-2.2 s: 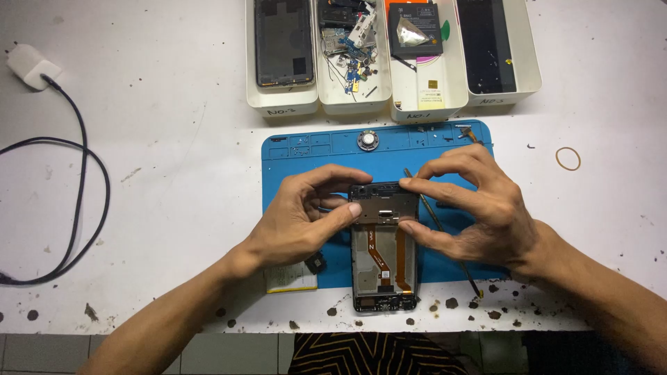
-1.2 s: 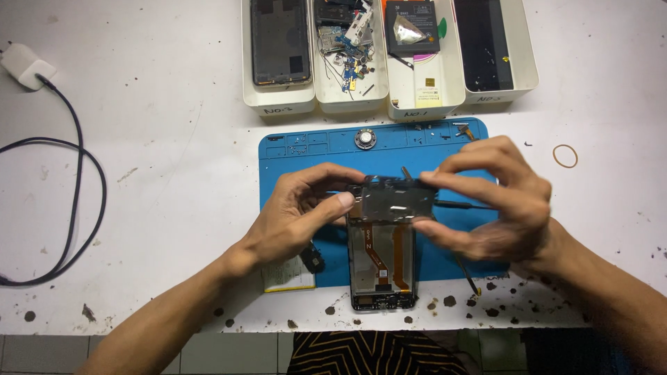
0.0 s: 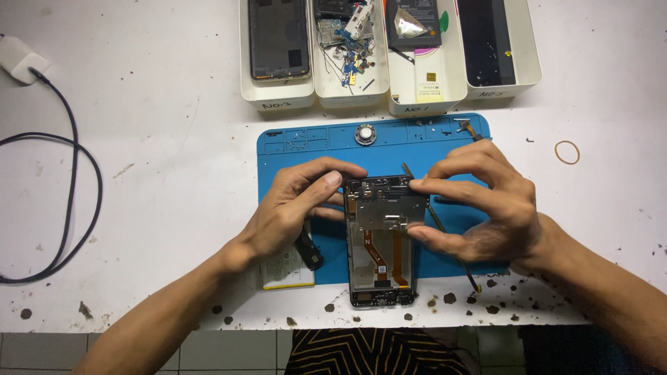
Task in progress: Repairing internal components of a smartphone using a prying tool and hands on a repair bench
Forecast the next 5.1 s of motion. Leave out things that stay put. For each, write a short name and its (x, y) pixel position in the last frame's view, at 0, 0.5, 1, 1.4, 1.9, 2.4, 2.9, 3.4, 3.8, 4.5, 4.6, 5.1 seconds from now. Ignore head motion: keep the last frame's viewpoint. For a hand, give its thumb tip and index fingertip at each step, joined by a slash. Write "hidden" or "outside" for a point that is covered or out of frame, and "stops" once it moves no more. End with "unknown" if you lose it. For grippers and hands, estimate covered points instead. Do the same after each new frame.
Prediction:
metal motherboard cover plate: (391, 205) (383, 201) (380, 200) (379, 199) (379, 200) (380, 200) (382, 200) (392, 185) (392, 192) (381, 199) stops
left hand: (338, 177)/(364, 176) (347, 190)/(365, 178) (354, 201)/(368, 180) (356, 201)/(368, 179) (357, 203)/(367, 172) (357, 203)/(369, 179) (354, 202)/(371, 179) (331, 170)/(366, 174) (332, 169)/(367, 173) (356, 197)/(369, 178) stops
right hand: (408, 224)/(416, 184) (400, 218)/(404, 180) (397, 214)/(401, 178) (397, 212)/(402, 173) (396, 216)/(402, 173) (398, 215)/(405, 177) (401, 217)/(408, 176) (423, 191)/(414, 169) (419, 203)/(416, 169) (399, 214)/(406, 182) (399, 213)/(406, 181) (405, 202)/(393, 185)

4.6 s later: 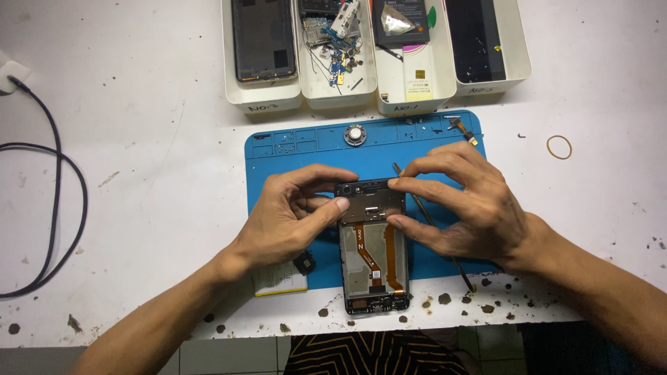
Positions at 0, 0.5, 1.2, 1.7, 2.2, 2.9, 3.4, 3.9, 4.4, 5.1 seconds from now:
opened smartphone chassis: (372, 248) (373, 251) (373, 257) (374, 261) (380, 250) (376, 231) (387, 235) (388, 238) (390, 240) (398, 233)
metal motherboard cover plate: (370, 201) (372, 205) (373, 211) (374, 215) (357, 207) (341, 199) (355, 199) (356, 208) (352, 213) (358, 217)
brass prying tool: (430, 222) (430, 222) (430, 222) (430, 222) (430, 222) (436, 231) (469, 209) (443, 161) (546, 166) (478, 143)
left hand: (345, 202)/(358, 183) (343, 201)/(360, 177) (356, 210)/(367, 214) (354, 212)/(376, 204) (346, 216)/(363, 175) (338, 204)/(351, 171) (352, 202)/(356, 172) (332, 209)/(353, 183) (340, 242)/(355, 195) (342, 246)/(355, 206)
right hand: (390, 215)/(395, 182) (395, 204)/(383, 186) (385, 214)/(385, 220) (390, 211)/(382, 220) (403, 196)/(391, 192) (447, 278)/(488, 276) (505, 268)/(523, 278) (457, 228)/(444, 225) (487, 250)/(478, 233) (408, 194)/(396, 187)

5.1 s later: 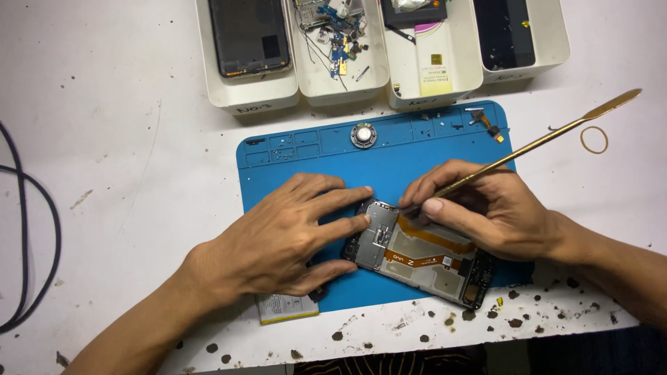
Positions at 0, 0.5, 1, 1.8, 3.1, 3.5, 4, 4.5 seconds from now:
brass prying tool: (518, 152) (442, 213) (563, 176) (509, 199) (503, 197) (492, 221) (489, 224) (495, 210)
left hand: (355, 268)/(368, 223) (354, 270)/(368, 214) (355, 276)/(363, 217) (362, 276)/(360, 217) (358, 265)/(361, 218) (357, 265)/(362, 218) (355, 265)/(363, 219) (340, 271)/(361, 219)
right hand: (429, 208)/(414, 200) (508, 243)/(465, 198) (603, 156)/(565, 160) (429, 215)/(423, 206) (429, 218)/(424, 209) (420, 235)/(415, 227) (418, 238)/(410, 229) (424, 226)/(416, 220)

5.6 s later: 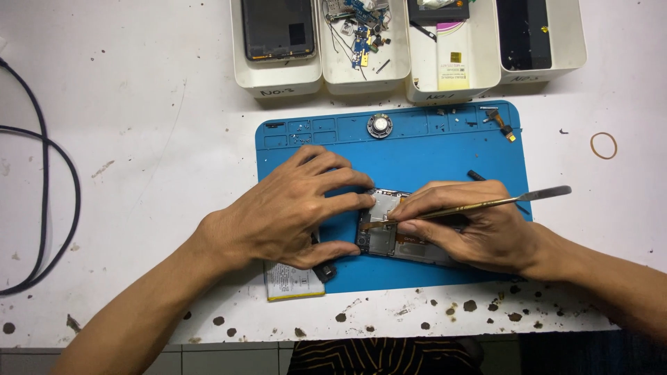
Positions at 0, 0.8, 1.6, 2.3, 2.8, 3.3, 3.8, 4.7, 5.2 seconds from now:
brass prying tool: (469, 208) (468, 213) (487, 194) (498, 167) (501, 156) (546, 140) (468, 186) (470, 196) (479, 188)
black speaker module: (324, 270) (324, 270) (324, 270) (324, 270) (324, 270) (324, 270) (324, 270) (327, 275) (408, 277)
left hand: (359, 254)/(372, 204) (360, 255)/(372, 204) (367, 255)/(376, 201) (375, 248)/(377, 235) (372, 249)/(388, 233) (366, 241)/(379, 230) (301, 217)/(294, 183) (303, 250)/(303, 251) (371, 241)/(387, 247)
right hand: (401, 231)/(396, 220) (400, 240)/(395, 226) (420, 229)/(420, 224) (430, 201)/(427, 197) (432, 185)/(431, 183) (473, 184)/(460, 183) (487, 210)/(468, 179) (485, 214)/(472, 170) (429, 319)/(400, 206)

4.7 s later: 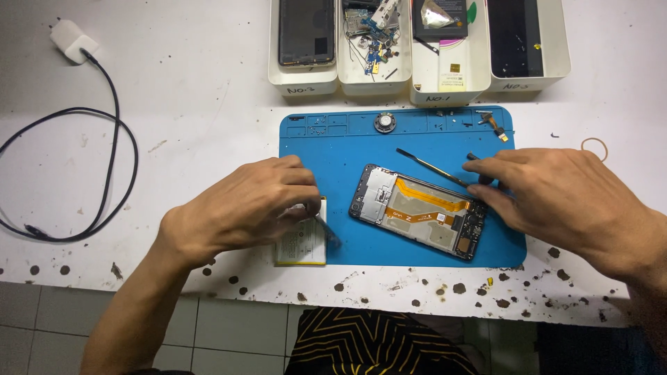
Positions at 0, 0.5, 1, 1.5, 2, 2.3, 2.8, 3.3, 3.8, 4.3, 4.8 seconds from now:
opened smartphone chassis: (418, 211) (418, 211) (418, 211) (417, 206) (394, 193) (394, 192) (394, 190) (396, 184) stops
metal motherboard cover plate: (373, 195) (373, 195) (373, 195) (374, 195) (352, 185) stops
brass prying tool: (460, 182) (444, 144) stops
black speaker module: (325, 230) (389, 226) (421, 200) (436, 176) (430, 178) (439, 176) (457, 191) (480, 193) (451, 187) stops
left hand: (309, 216)/(309, 216) (365, 207)/(377, 211) (367, 168)/(390, 164) (372, 226)/(384, 175) (350, 219)/(354, 170) (353, 222)/(356, 169) stops
right hand: (473, 200)/(465, 162) (410, 277)/(389, 174) (419, 249)/(410, 165) (427, 224)/(432, 142) (429, 226)/(423, 147) (438, 221)/(428, 143) (464, 239)/(441, 165) (481, 238)/(466, 164) (454, 233)/(440, 162) (448, 230)/(439, 158) (447, 230)/(440, 158)

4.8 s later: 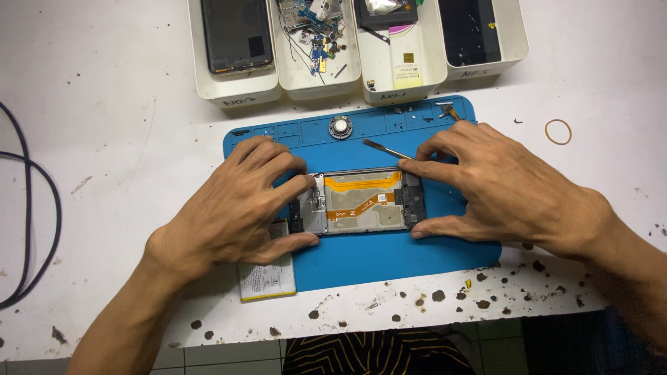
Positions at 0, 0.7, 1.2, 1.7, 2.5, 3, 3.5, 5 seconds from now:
opened smartphone chassis: (356, 202) (356, 202) (357, 201) (355, 203) (356, 208) (357, 207) (361, 210) (365, 220)
metal motherboard cover plate: (310, 205) (309, 205) (309, 204) (307, 203) (317, 181) (320, 180) (320, 184) (317, 219)
black speaker module: (411, 199) (411, 200) (411, 198) (411, 198) (401, 240) (401, 242) (402, 241) (419, 220)
left hand: (319, 246)/(310, 187) (319, 246)/(307, 188) (317, 247)/(308, 189) (315, 244)/(312, 180) (299, 212)/(327, 179) (300, 211)/(327, 182) (301, 215)/(338, 169) (330, 258)/(333, 191)
right hand: (418, 239)/(402, 162) (419, 236)/(410, 163) (421, 237)/(409, 164) (420, 238)/(409, 165) (423, 229)/(400, 213) (426, 228)/(400, 222) (428, 240)/(400, 222) (434, 251)/(406, 197)

